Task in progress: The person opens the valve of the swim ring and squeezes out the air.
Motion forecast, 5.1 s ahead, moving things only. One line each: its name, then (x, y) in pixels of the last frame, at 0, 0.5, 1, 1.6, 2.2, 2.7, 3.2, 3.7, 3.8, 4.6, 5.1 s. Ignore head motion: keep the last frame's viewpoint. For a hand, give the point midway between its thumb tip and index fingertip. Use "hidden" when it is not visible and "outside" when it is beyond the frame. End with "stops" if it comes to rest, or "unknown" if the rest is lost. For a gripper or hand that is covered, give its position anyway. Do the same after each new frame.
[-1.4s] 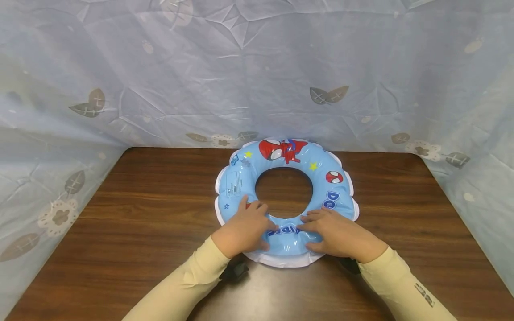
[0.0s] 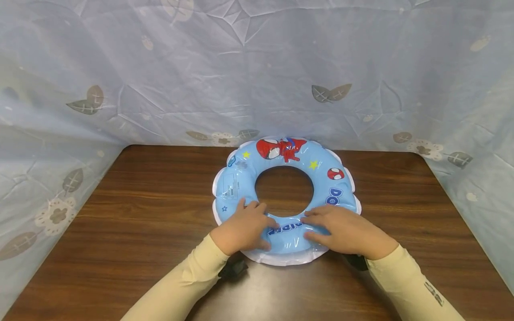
left hand: (274, 238) (274, 238) (274, 237) (275, 236) (274, 233) (282, 235) (281, 239) (287, 241) (287, 241) (287, 243) (280, 239)
right hand: (302, 228) (313, 224) (311, 227) (311, 227) (311, 230) (311, 230) (311, 228) (311, 224) (310, 224) (302, 235) (303, 235)

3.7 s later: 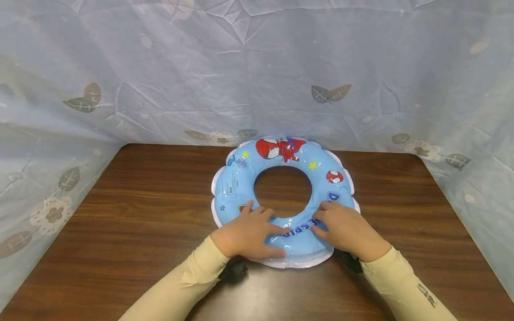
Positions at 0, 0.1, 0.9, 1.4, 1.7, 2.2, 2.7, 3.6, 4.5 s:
left hand: (286, 241) (286, 242) (286, 244) (279, 240) (280, 243) (281, 247) (280, 246) (279, 242) (268, 235)
right hand: (310, 225) (310, 224) (302, 235) (303, 235) (302, 234) (300, 236) (300, 236) (297, 245) (301, 241)

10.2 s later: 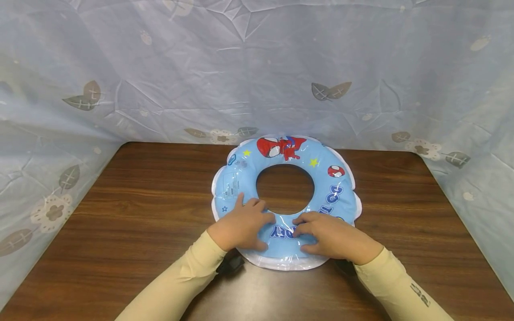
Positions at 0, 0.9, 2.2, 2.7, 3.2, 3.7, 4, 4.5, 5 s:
left hand: (271, 233) (273, 224) (271, 231) (268, 215) (265, 218) stops
right hand: (295, 244) (296, 240) (305, 234) (310, 234) (310, 232) (311, 229) (311, 226) (307, 227) (306, 231)

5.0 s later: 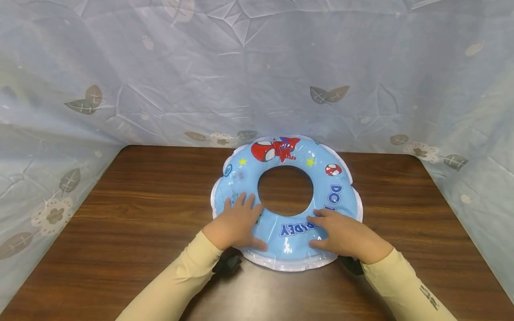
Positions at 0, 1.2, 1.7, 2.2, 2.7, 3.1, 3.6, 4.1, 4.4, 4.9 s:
left hand: (265, 224) (276, 232) stops
right hand: (306, 234) (309, 223) (308, 225) (310, 225) (306, 221) (308, 226) stops

